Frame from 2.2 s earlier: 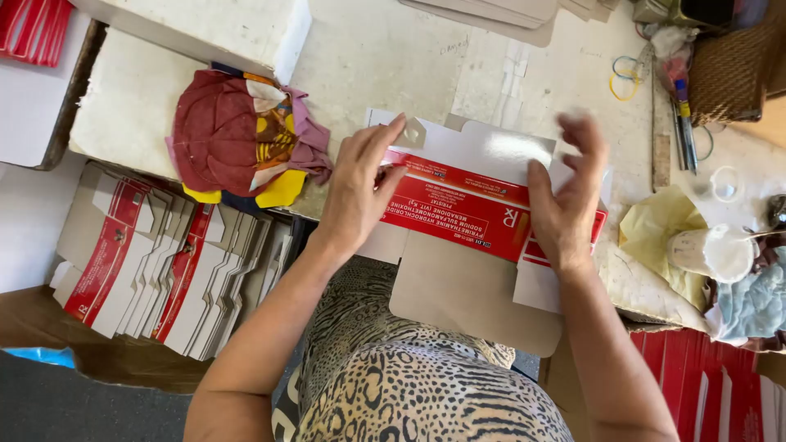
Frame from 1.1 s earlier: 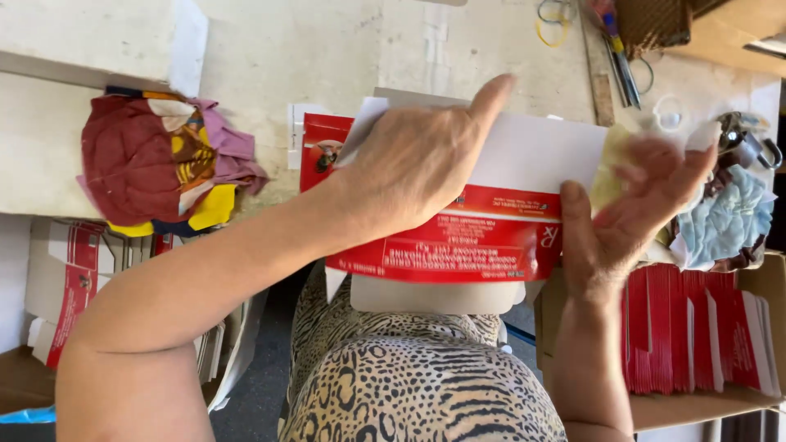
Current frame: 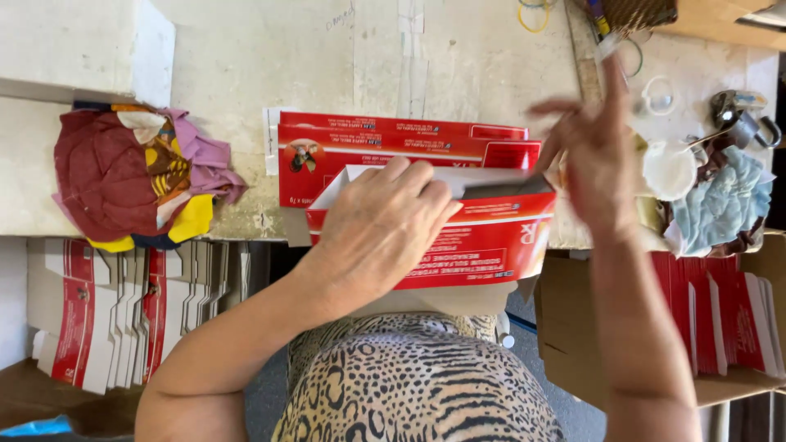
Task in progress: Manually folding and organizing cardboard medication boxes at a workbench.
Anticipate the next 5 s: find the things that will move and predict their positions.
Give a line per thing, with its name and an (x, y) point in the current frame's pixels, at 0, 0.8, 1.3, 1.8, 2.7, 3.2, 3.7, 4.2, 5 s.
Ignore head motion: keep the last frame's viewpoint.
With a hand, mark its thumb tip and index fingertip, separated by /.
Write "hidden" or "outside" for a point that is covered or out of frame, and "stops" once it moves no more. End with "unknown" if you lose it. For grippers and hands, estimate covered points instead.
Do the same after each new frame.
red and white medication box: (442, 239) (404, 198) (406, 200) hidden hidden hidden hidden hidden hidden
red and white medication box: hidden hidden outside (389, 162) (441, 196) (401, 194) (413, 194) (411, 192) (401, 196)
red and white medication box: (399, 145) (393, 125) (398, 122) hidden hidden hidden hidden hidden hidden
left hand: (454, 213)/(428, 205) (406, 175)/(379, 104) (404, 178)/(378, 103) (342, 154)/(360, 142) (304, 132)/(329, 101) (310, 150)/(269, 76) (385, 209)/(320, 135) (383, 210)/(319, 137) (380, 213)/(314, 162)
right hand: (579, 111)/(629, 49) outside outside (444, 176)/(438, 111) (547, 158)/(596, 90) (459, 176)/(528, 111) (509, 150)/(580, 90) (564, 132)/(534, 123) (458, 148)/(439, 122)

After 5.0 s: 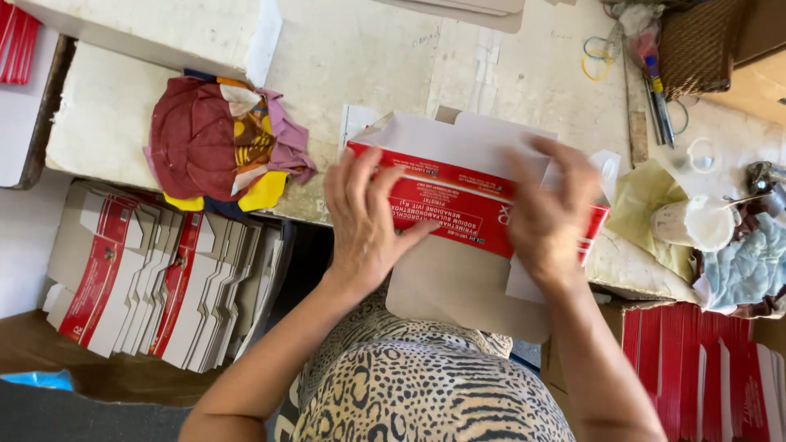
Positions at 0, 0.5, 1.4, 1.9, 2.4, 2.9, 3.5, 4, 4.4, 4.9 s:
red and white medication box: hidden (379, 140) (379, 140) (485, 176) (477, 160) (473, 159) hidden hidden hidden hidden
red and white medication box: (461, 215) (493, 241) (510, 245) (467, 217) (464, 205) (460, 199) (345, 179) stops
red and white medication box: hidden hidden hidden hidden hidden outside (458, 190) (536, 212) (570, 234) (471, 224)
red and white medication box: hidden hidden (476, 153) (486, 150) (478, 142) (474, 140) (513, 146) (548, 153) (576, 157) (576, 157)
left hand: (436, 227)/(392, 169) (489, 167)/(500, 139) (514, 232)/(488, 223) (479, 210)/(468, 133) (477, 200)/(460, 126) (472, 196)/(452, 121) (462, 182)/(449, 124) (384, 141)/(389, 106) (425, 152)/(426, 103) (390, 153)/(418, 128)
right hand: (523, 180)/(516, 153) (559, 211)/(654, 141) (607, 205)/(632, 109) (498, 159)/(515, 107) unknown

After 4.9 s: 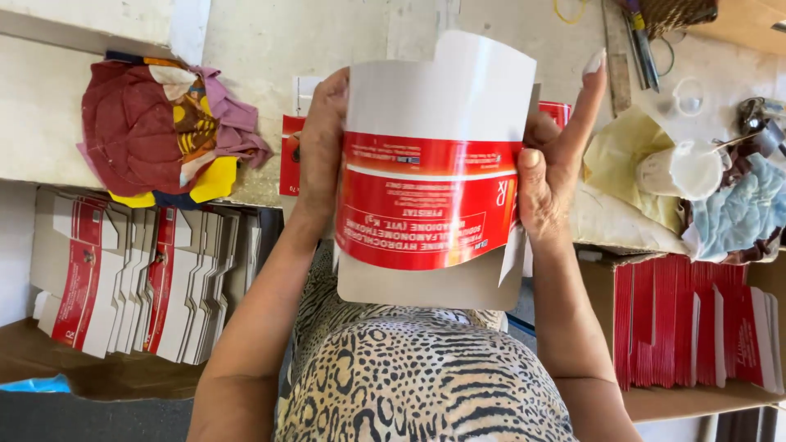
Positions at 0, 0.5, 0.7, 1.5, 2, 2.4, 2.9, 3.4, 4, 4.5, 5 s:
red and white medication box: (430, 190) (418, 176) (419, 179) (451, 193) (463, 189) (466, 193) (438, 188) (438, 194) (434, 192) (433, 191) (416, 194)
left hand: (325, 120)/(360, 92) (341, 124)/(287, 66) (346, 129)/(290, 50) (405, 203)/(348, 116) (411, 200)/(343, 121) (406, 198)/(338, 121) (406, 196)/(343, 123) (404, 198)/(350, 126) (399, 200)/(350, 127) (402, 198)/(343, 161) (407, 205)/(373, 149)
right hand: (520, 161)/(595, 89) (492, 169)/(582, 110) (493, 168)/(583, 107) (550, 158)/(627, 102) (548, 144)/(617, 93) (559, 148)/(641, 95) (671, 167)/(674, 137) (709, 193)/(686, 171) (573, 145)/(567, 129) (399, 137)/(364, 112) (505, 160)/(565, 115)

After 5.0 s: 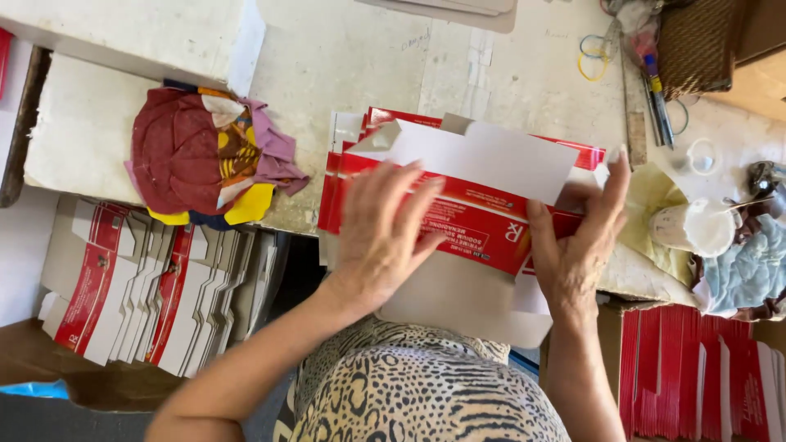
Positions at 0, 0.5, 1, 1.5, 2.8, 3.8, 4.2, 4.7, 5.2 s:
red and white medication box: hidden (384, 149) (384, 149) (384, 149) (476, 139) hidden hidden hidden hidden
red and white medication box: (330, 203) (330, 203) (330, 203) (330, 203) (471, 164) hidden hidden hidden hidden
red and white medication box: (461, 221) (479, 250) (507, 256) (517, 266) (464, 209) (355, 192) stops
red and white medication box: hidden hidden hidden hidden outside (534, 220) (487, 219) (446, 206) (455, 201)
left hand: (445, 229)/(423, 173) (498, 182)/(509, 131) (533, 242)/(501, 239) (527, 256)/(500, 246) (465, 198)/(453, 120) (410, 143)/(400, 87) (374, 148)/(392, 106) (385, 147)/(364, 80) (428, 218)/(376, 131)
right hand: (547, 194)/(614, 158) (515, 274)/(578, 169) (509, 179)/(503, 80) (692, 196)/(669, 116) outside (734, 209)/(728, 203) (587, 195)/(626, 153) (506, 202)/(592, 152) (535, 187)/(625, 137)

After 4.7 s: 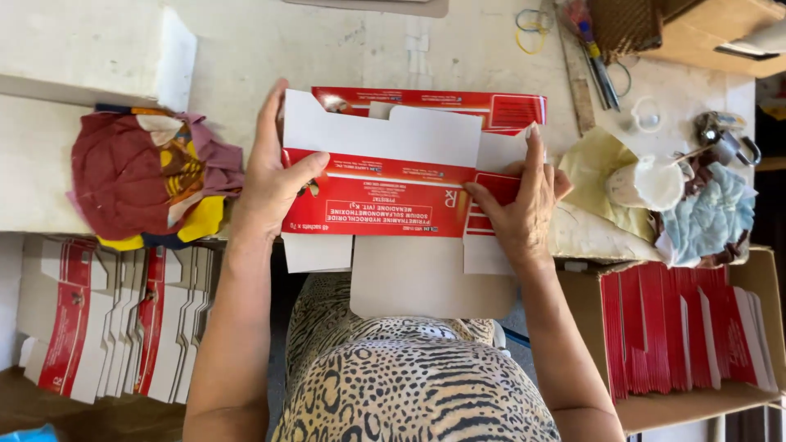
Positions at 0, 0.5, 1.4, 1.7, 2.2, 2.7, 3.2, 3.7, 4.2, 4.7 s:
red and white medication box: (405, 203) (414, 196) (413, 198) (423, 203) (428, 203) (421, 199) (429, 217) (446, 235) (453, 236) (437, 238)
left hand: (332, 154)/(301, 90) (391, 216)/(322, 140) (387, 215)/(323, 142) (390, 215)/(334, 141) (392, 213)/(335, 143) (388, 212)/(330, 180) (411, 195)/(437, 132) (467, 215)/(446, 184) (479, 223)/(452, 220) (441, 218)/(422, 215)
right hand: (467, 189)/(537, 129) (490, 171)/(566, 109) (715, 189)/(709, 163) (580, 158)/(580, 136) (567, 157)/(561, 147) (364, 154)/(324, 126) (503, 198)/(601, 178) (491, 242)/(525, 141) (474, 160)/(430, 84) (576, 153)/(612, 92)

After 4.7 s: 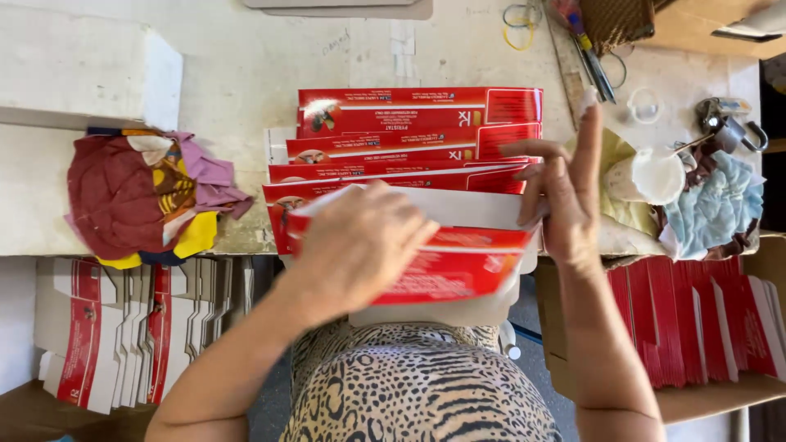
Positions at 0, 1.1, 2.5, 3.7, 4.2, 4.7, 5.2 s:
red and white medication box: (405, 147) (389, 139) hidden hidden hidden hidden hidden
red and white medication box: (368, 172) (391, 162) hidden hidden hidden hidden hidden
red and white medication box: (282, 215) (392, 179) hidden hidden hidden hidden hidden
red and white medication box: (424, 252) (390, 217) (259, 240) hidden hidden hidden hidden
red and white medication box: hidden hidden (409, 235) (421, 217) (411, 220) stops
left hand: (427, 231)/(409, 228) (407, 202)/(376, 129) (295, 190)/(318, 143) (382, 230)/(310, 159) stops

